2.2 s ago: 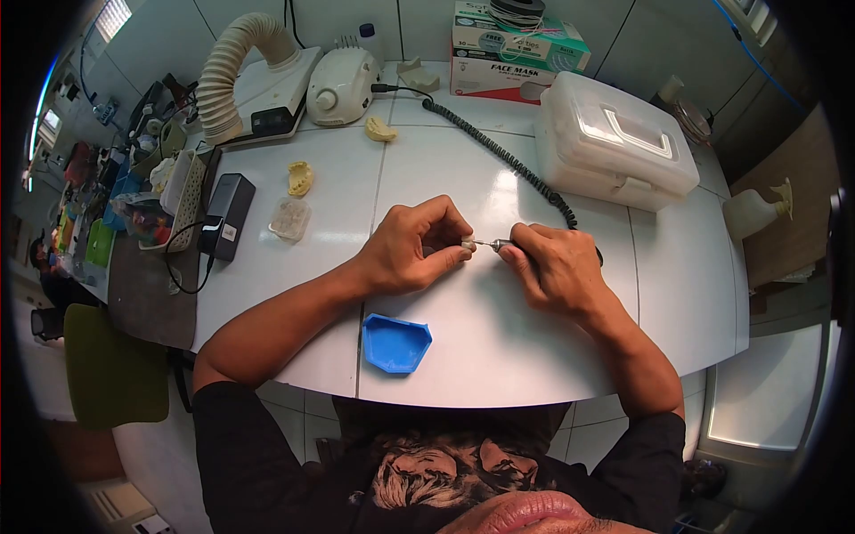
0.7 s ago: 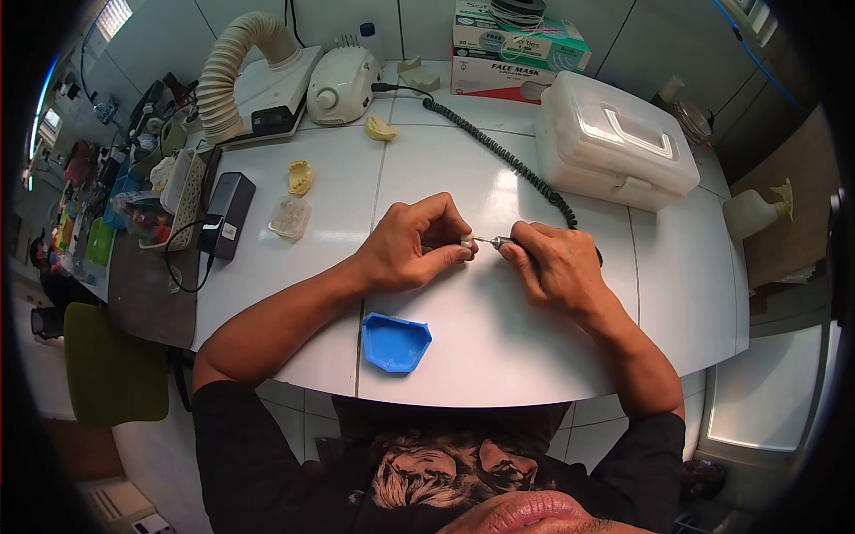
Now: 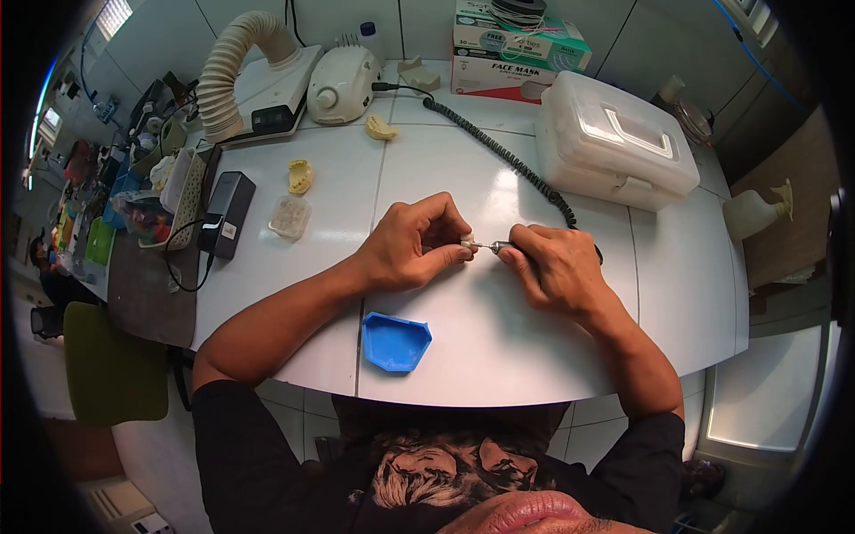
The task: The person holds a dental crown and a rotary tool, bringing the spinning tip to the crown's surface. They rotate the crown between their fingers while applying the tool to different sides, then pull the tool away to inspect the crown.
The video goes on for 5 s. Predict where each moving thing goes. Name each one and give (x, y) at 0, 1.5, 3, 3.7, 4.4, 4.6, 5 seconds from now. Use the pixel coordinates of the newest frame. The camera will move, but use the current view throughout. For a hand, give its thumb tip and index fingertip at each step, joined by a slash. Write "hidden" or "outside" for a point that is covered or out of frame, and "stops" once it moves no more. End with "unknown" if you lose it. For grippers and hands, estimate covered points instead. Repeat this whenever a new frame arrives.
small white dental crown: (468, 242) (468, 242) (468, 238) (441, 205) (438, 206) hidden hidden
rotary tool handpiece with coiled cord: (505, 247) (504, 247) (508, 239) (537, 224) stops
left hand: (462, 252)/(458, 237) (459, 253)/(457, 238) (465, 252)/(462, 235) (441, 213)/(445, 200) (430, 209)/(434, 206) (431, 211)/(433, 210) (428, 206)/(427, 203)
right hand: (505, 253)/(526, 258) (504, 253)/(525, 258) (507, 243)/(525, 250) (527, 222)/(541, 234) stops

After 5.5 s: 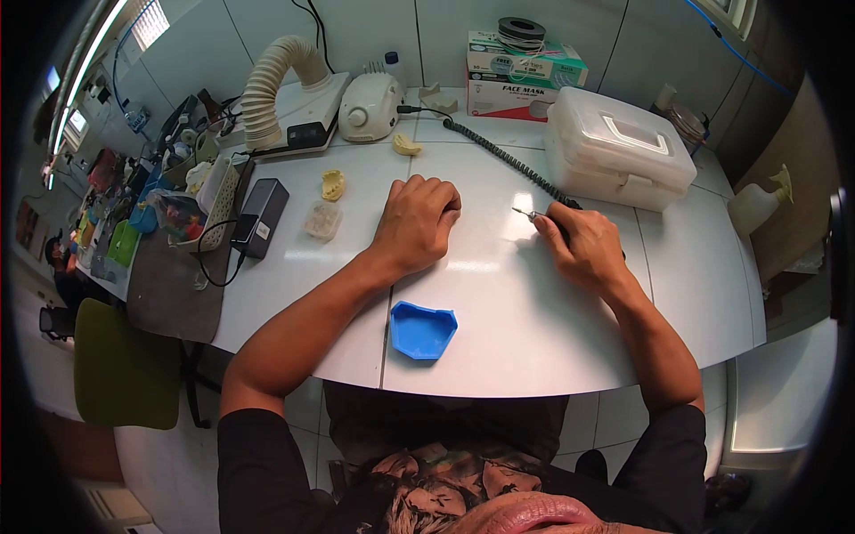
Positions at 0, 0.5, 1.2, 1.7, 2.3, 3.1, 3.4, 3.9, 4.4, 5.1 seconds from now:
small white dental crown: hidden (463, 201) (482, 219) (492, 245) stops
rotary tool handpiece with coiled cord: (548, 220) (546, 220) (547, 220) (546, 221) (527, 249) stops
left hand: (452, 216)/(451, 211) (458, 202)/(459, 204) (480, 224)/(489, 215) (488, 259)/(489, 234) (485, 255)/(487, 238) (482, 263)/(479, 245) (482, 265)/(481, 248) (487, 265)/(485, 247) (481, 262)/(482, 248) (480, 258)/(484, 245)
right hand: (538, 219)/(554, 233) (538, 221)/(554, 233) (539, 221)/(553, 232) (537, 222)/(553, 232) (510, 258)/(539, 259) stops

